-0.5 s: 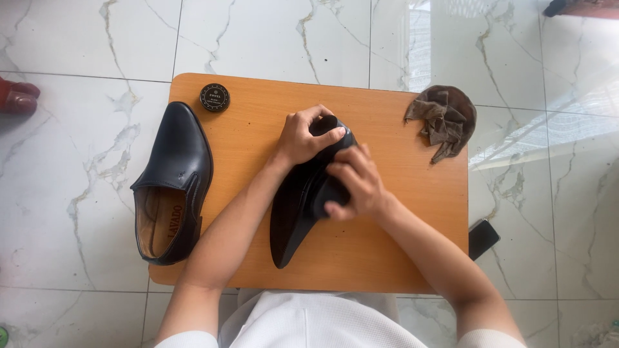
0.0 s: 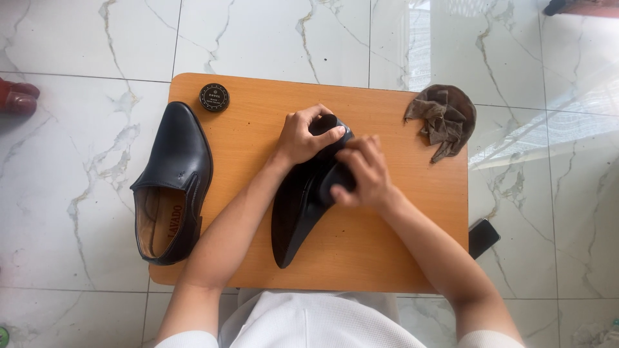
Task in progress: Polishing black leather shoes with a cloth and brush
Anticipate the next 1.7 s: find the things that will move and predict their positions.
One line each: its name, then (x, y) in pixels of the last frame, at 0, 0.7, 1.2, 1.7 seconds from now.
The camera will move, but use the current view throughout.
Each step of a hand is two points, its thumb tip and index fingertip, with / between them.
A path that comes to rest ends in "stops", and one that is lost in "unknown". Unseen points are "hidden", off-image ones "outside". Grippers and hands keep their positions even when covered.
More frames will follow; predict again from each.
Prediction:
black leather shoe: (304, 191) (304, 191) (303, 191) (303, 177)
black shoe brush: (339, 180) (333, 191) (329, 197) (326, 204)
left hand: (342, 129)/(334, 122) (342, 129)/(335, 122) (342, 128)/(334, 123) (327, 111)/(318, 106)
right hand: (331, 194)/(338, 159) (330, 207)/(333, 171) (323, 207)/(330, 174) (320, 210)/(326, 180)

